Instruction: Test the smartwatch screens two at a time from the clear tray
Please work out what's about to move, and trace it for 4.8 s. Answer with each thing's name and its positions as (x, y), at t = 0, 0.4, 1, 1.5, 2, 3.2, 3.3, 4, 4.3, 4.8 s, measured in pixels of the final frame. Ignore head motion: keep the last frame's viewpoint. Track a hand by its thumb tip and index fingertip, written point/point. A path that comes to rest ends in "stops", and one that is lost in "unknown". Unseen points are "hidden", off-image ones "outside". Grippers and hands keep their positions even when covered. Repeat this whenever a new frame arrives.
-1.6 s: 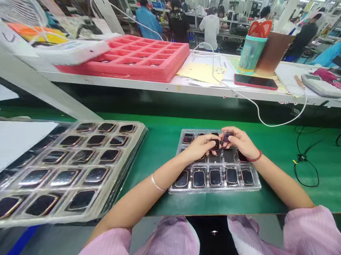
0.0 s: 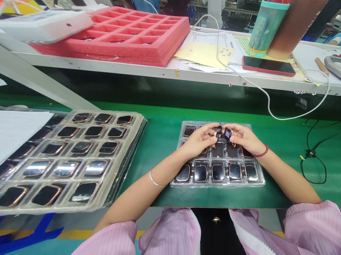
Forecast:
rose-gold smartwatch: (217, 135) (218, 136) (218, 136) (211, 136) (217, 147) stops
rose-gold smartwatch: (227, 134) (226, 135) (226, 136) (228, 136) (232, 145) (233, 150) stops
rose-gold smartwatch: (183, 174) (183, 174) (183, 174) (183, 174) (183, 174) (212, 131) stops
rose-gold smartwatch: (247, 152) (247, 152) (247, 152) (247, 152) (247, 152) (231, 127) (232, 126) (230, 132) stops
left hand: (219, 139)/(219, 125) (220, 140)/(220, 127) (221, 141)/(220, 128) (215, 140)/(217, 130) (220, 144)/(223, 144) (218, 130)/(216, 125) (218, 131)/(219, 124) (213, 133)/(217, 122) (214, 132)/(216, 123) (213, 137)/(216, 126)
right hand: (227, 139)/(222, 128) (227, 141)/(221, 129) (227, 142)/(221, 131) (226, 140)/(221, 131) (229, 140)/(228, 142) (232, 126)/(226, 118) (235, 127)/(228, 117) (233, 134)/(225, 125) (231, 138)/(223, 128) (228, 136)/(223, 126)

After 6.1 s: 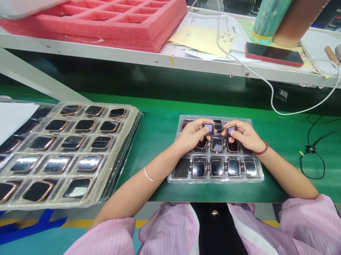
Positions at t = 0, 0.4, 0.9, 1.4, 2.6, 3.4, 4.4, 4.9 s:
left hand: (213, 128)/(214, 125) (212, 129)/(214, 126) (214, 129)/(214, 126) (212, 134)/(213, 123) (209, 121)/(212, 120) (209, 135)/(214, 121) (210, 129)/(213, 125) (209, 130)/(213, 125)

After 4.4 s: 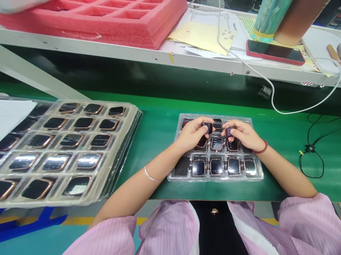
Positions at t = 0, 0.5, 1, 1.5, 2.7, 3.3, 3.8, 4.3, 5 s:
left hand: (209, 128)/(213, 124) (208, 129)/(213, 124) (210, 132)/(212, 122) (210, 132)/(213, 122) (208, 136)/(214, 121) (211, 134)/(214, 122) (211, 134)/(213, 121) (214, 131)/(213, 124) (213, 124)/(214, 126)

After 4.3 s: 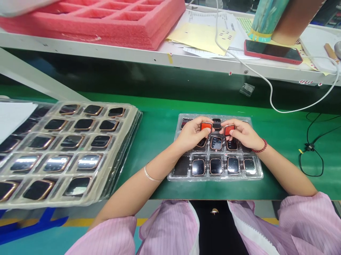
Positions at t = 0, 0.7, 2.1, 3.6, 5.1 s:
left hand: (213, 130)/(212, 124) (212, 123)/(213, 126) (210, 128)/(214, 120) (210, 133)/(213, 123) (210, 134)/(212, 120)
right hand: (226, 131)/(221, 126) (226, 132)/(224, 133) (227, 129)/(221, 128) (225, 138)/(222, 130) (226, 137)/(220, 126)

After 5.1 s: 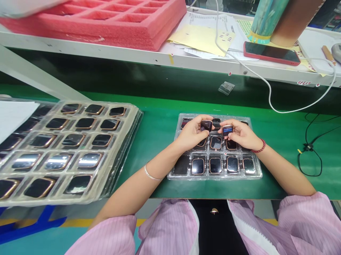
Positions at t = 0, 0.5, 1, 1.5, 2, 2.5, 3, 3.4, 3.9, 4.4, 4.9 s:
rose-gold smartwatch: (206, 126) (206, 122) (198, 113) (207, 122) (210, 127) (210, 128) (210, 128) (210, 129) (209, 130) (210, 128) (221, 162)
rose-gold smartwatch: (228, 130) (233, 120) (241, 114) (234, 122) (232, 129) stops
left hand: (210, 134)/(213, 120) (214, 133)/(211, 113) (195, 105)/(207, 114) (212, 130)/(213, 117) (212, 134)/(216, 120) (212, 135)/(217, 120) (212, 136)/(217, 122) (212, 135)/(216, 124) (214, 132)/(216, 125) (211, 136)/(216, 122) (214, 180)/(231, 157)
right hand: (226, 136)/(220, 125) (230, 131)/(228, 110) (247, 106)/(230, 115) (234, 123)/(227, 115) (226, 135)/(225, 126) (226, 135)/(225, 128) (226, 136)/(224, 128) (227, 132)/(224, 127) (226, 133)/(222, 129) (227, 138)/(224, 130) (227, 137)/(224, 128)

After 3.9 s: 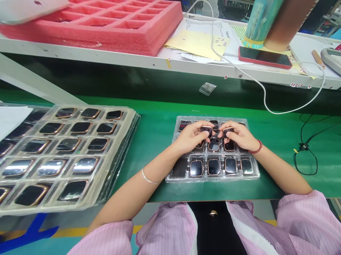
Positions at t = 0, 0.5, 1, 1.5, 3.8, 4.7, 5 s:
rose-gold smartwatch: (206, 132) (208, 130) (218, 163) (205, 189) (201, 135) (204, 134) (205, 129)
rose-gold smartwatch: (228, 132) (228, 133) (229, 133) (229, 136) (245, 138) (223, 132) (221, 128)
left hand: (211, 134)/(214, 127) (209, 138)/(213, 124) (212, 181)/(228, 158) (203, 209)/(221, 179) (200, 157)/(208, 124) (208, 139)/(210, 127) (209, 136)/(210, 121)
right hand: (223, 135)/(220, 131) (224, 139)/(221, 131) (224, 139)/(221, 130) (235, 131)/(221, 128) (242, 152)/(230, 125) (219, 135)/(215, 127) (222, 132)/(216, 119)

